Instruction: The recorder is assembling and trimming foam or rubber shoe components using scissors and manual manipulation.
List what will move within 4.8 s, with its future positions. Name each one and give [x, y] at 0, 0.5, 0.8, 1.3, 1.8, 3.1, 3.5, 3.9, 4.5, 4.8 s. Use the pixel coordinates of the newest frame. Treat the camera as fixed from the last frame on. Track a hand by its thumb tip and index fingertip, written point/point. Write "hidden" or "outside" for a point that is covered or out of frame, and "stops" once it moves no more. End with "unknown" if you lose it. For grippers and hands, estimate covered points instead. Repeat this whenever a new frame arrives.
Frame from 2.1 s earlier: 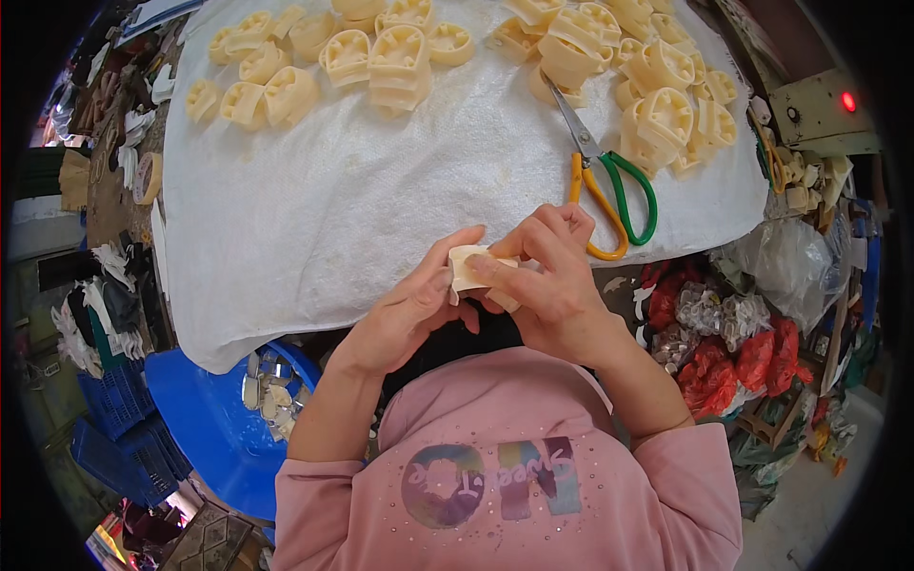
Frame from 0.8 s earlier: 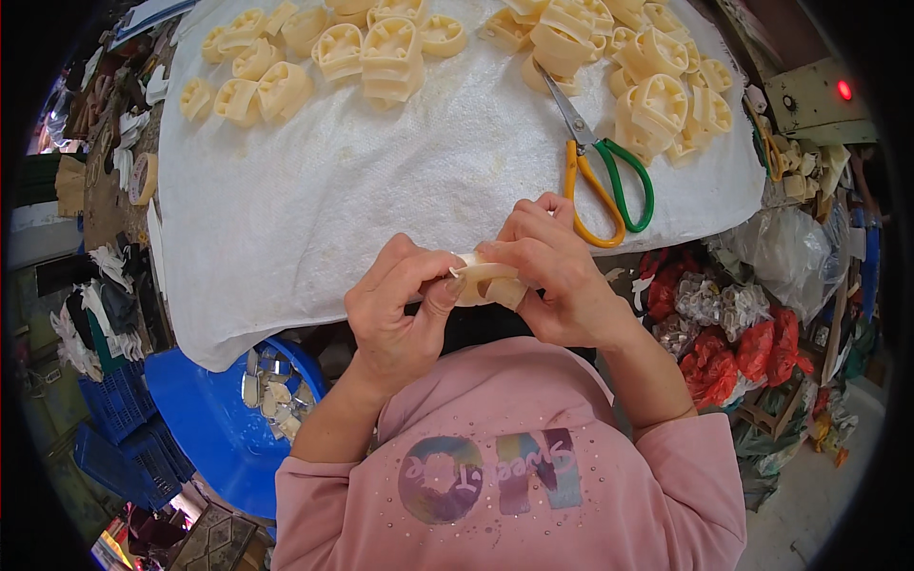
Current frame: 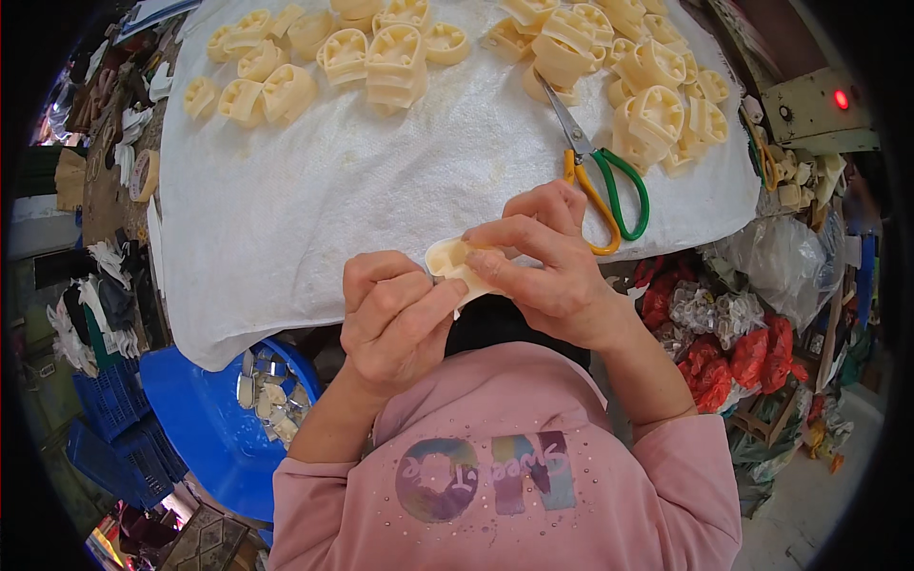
cream plastic shoe heel with silver wrap: [460, 268] [440, 270] [474, 278] [462, 265] [481, 284] [490, 275] [492, 269] [478, 273] [464, 294] [470, 297]
left hand: [459, 289]/[459, 280] [436, 287]/[428, 288] [465, 308]/[465, 313] [453, 291]/[457, 290] [465, 303]/[462, 310] [470, 269]/[462, 255] [475, 284]/[476, 286] [432, 263]/[454, 194] [440, 249]/[463, 218] [464, 261]/[468, 211]
right hand: [493, 281]/[477, 269] [526, 252]/[518, 206] [546, 256]/[515, 247] [500, 273]/[476, 260] [493, 289]/[466, 234] [514, 229]/[512, 247] [509, 261]/[479, 204] [480, 299]/[494, 197] [465, 327]/[486, 227] [507, 260]/[497, 217]

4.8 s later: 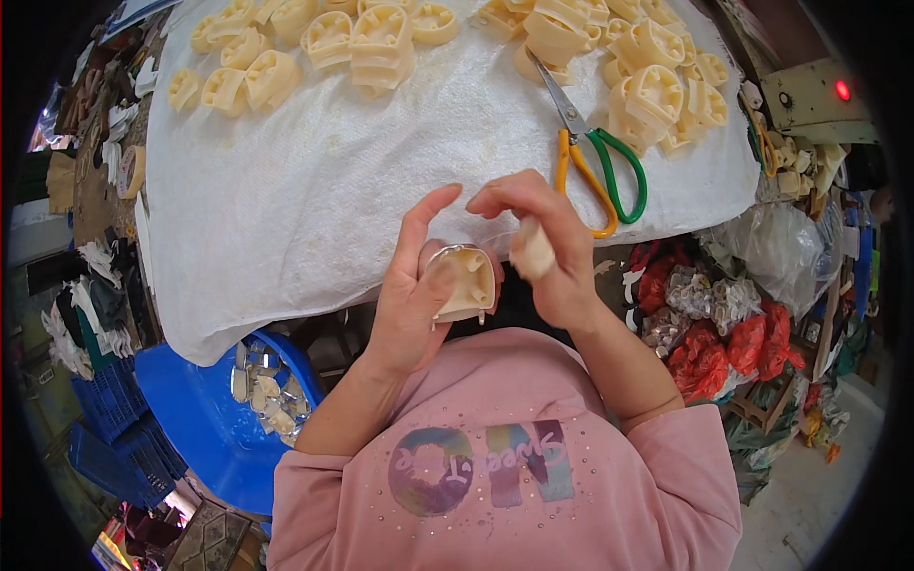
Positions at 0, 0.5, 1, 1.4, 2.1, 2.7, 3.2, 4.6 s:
cream plastic shoe heel with silver wrap: [461, 283] [468, 277] [444, 255] [445, 238] [466, 236] [475, 268] [482, 258] [390, 229]
left hand: [454, 245]/[458, 193] [435, 231]/[442, 186] [405, 223]/[431, 199] [396, 234]/[421, 166] [508, 304]/[414, 174] [476, 286]/[469, 223] [491, 266]/[454, 224] [374, 271]/[374, 182]
right hand: [500, 244]/[488, 197] [461, 247]/[434, 226] [472, 256]/[442, 204] [514, 209]/[444, 183] [466, 255]/[459, 196] [484, 238]/[491, 232] [497, 216]/[474, 202] [597, 195]/[605, 147]

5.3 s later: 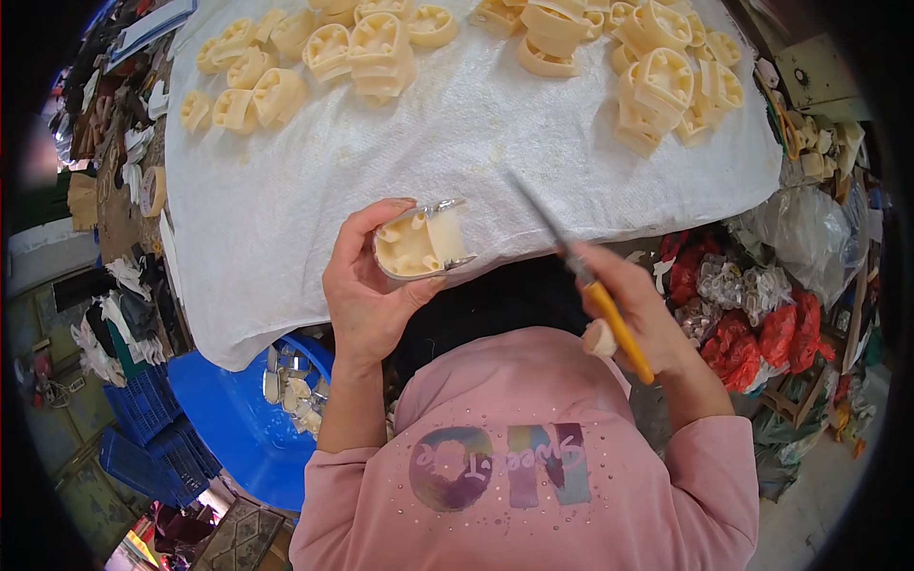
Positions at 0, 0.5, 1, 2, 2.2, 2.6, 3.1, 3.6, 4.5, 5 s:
cream plastic shoe heel with silver wrap: [418, 241] [427, 248] [428, 247] [425, 253] [423, 245] [445, 224] [447, 224] [445, 224] [441, 223] [390, 243]
scissors with green and yellow handles: [583, 273] [541, 303] [540, 303] [585, 281] [593, 267] [608, 183] [635, 200] [584, 119] [570, 182] [552, 133]
left hand: [451, 282]/[398, 204] [463, 282]/[405, 215] [462, 283]/[400, 211] [458, 293]/[418, 212] [455, 284]/[415, 210] [450, 256]/[423, 190] [445, 260]/[428, 200] [443, 258]/[429, 197] [445, 253]/[427, 194] [390, 268]/[356, 230]
right hand: [575, 320]/[563, 251] [557, 344]/[523, 290] [545, 358]/[522, 301] [618, 296]/[582, 251] [614, 282]/[594, 239] [619, 251]/[618, 168] [594, 225]/[594, 145] [550, 142]/[549, 73] [553, 201]/[540, 137] [537, 182]/[546, 106]

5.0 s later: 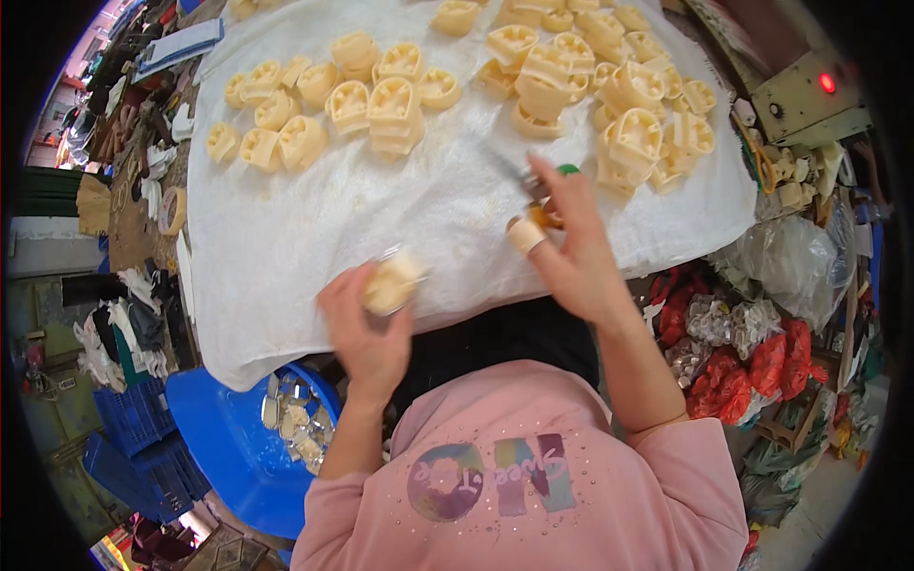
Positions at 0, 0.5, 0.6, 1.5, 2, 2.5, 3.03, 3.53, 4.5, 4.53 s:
stack of white curved strips: hidden hidden hidden [765, 46] [734, 37] [730, 35] [748, 10] [739, 27] [746, 30] [747, 30]
left hand: [392, 305]/[364, 269] [272, 425]/[253, 437] [269, 414]/[247, 428] [457, 248]/[445, 209] [454, 258]/[445, 215] [454, 256]/[445, 216] [454, 257]/[451, 217] [458, 254]/[455, 222] [448, 261]/[450, 228] [448, 260]/[450, 228]
right hand: [523, 231]/[531, 165] [535, 239]/[540, 194] [554, 235]/[548, 196] [732, 90]/[739, 77] [721, 32]/[732, 27] [733, 36]/[735, 28] [776, 30]/[778, 16] [762, 38]/[765, 27] [751, 33]/[754, 26] [753, 33]/[757, 26]

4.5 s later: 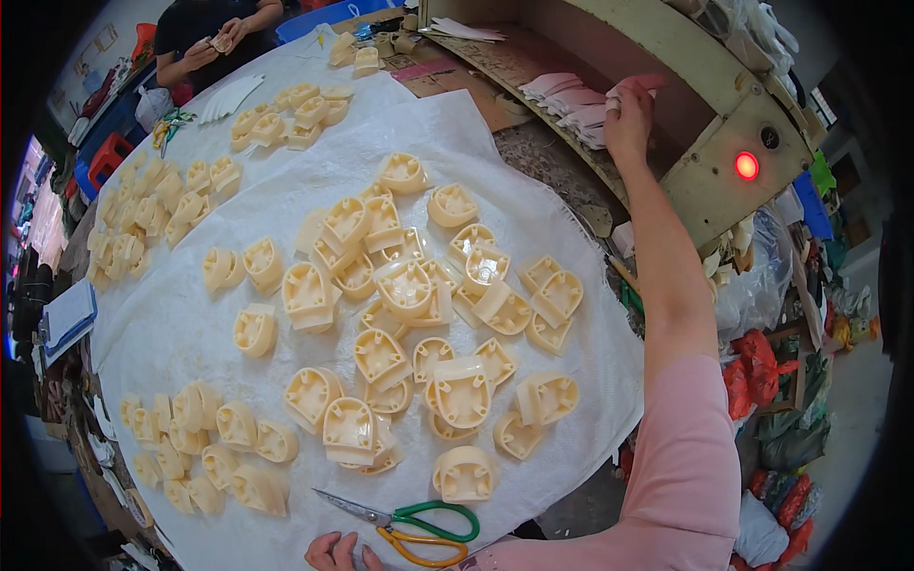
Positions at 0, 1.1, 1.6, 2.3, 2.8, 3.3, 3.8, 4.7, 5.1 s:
stack of white curved strips: [608, 103] [587, 107] [595, 111] [473, 311] [472, 371] [504, 337] [433, 305] [238, 388] [214, 419]
small bunch of white curved strips: hidden hidden hidden hidden [595, 156] [536, 192] [574, 117] [533, 83] [544, 49]
left hand: [361, 551]/[350, 535] [361, 552]/[351, 536] [355, 554]/[342, 541] [441, 228]/[475, 216] [468, 340]/[490, 292] [527, 332]/[530, 295] [429, 254]/[431, 227] [208, 361]/[202, 314] [181, 392]/[176, 349]
right hand: [617, 101]/[619, 87] [598, 111]/[596, 93] [637, 101]/[646, 91] [500, 388]/[486, 397] [571, 160]/[573, 140] [556, 163]/[549, 163] [583, 126]/[587, 112] [537, 80]/[536, 70] [561, 52]/[562, 43]

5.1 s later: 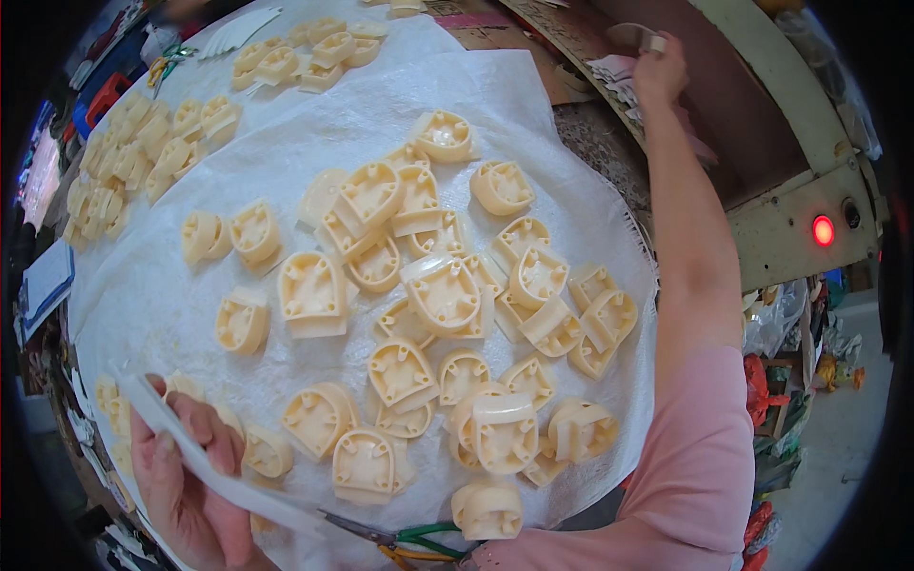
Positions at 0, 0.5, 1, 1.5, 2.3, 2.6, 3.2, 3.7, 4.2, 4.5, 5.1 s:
stack of white curved strips: [210, 468] [287, 562] [319, 564] [314, 562] [328, 558] outside outside stops
single white curved strip: hidden hidden hidden hidden [320, 538] outside outside outside outside outside [437, 520]
bare cream plastic shoe heel: [487, 510] [487, 510] [487, 510] [487, 510] [487, 510] [487, 510] [487, 510] [487, 510] [510, 455] [507, 464] [526, 444]
left hand: [164, 432]/[154, 359] [218, 534]/[224, 489] outside/[262, 547] [320, 569]/[289, 560] [334, 565]/[329, 567] outside outside/[261, 554] outside/[281, 562] outside outside [429, 540]/[464, 510]
right hand: [648, 44]/[649, 34] outside [380, 562]/[340, 560] [348, 567]/[345, 563] [342, 543]/[339, 540] outside [308, 517]/[251, 515] [499, 521]/[485, 526] [546, 481]/[515, 483] [544, 492]/[505, 495] [553, 473]/[566, 438]

